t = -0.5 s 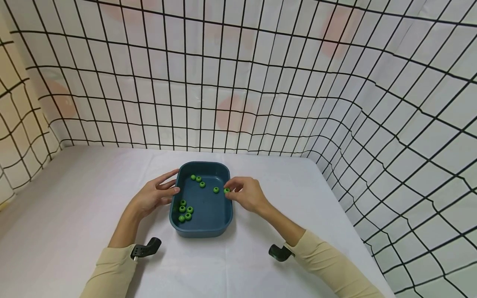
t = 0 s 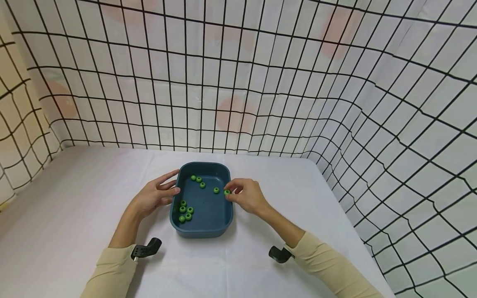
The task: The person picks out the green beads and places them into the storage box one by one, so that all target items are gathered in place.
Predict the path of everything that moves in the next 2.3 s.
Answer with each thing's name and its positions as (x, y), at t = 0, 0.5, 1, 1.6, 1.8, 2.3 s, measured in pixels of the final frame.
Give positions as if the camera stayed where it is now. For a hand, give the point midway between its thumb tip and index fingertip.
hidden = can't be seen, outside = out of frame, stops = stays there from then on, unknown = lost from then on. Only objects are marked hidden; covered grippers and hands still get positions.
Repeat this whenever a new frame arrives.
green bead: (227, 192) (227, 192) (194, 188) stops

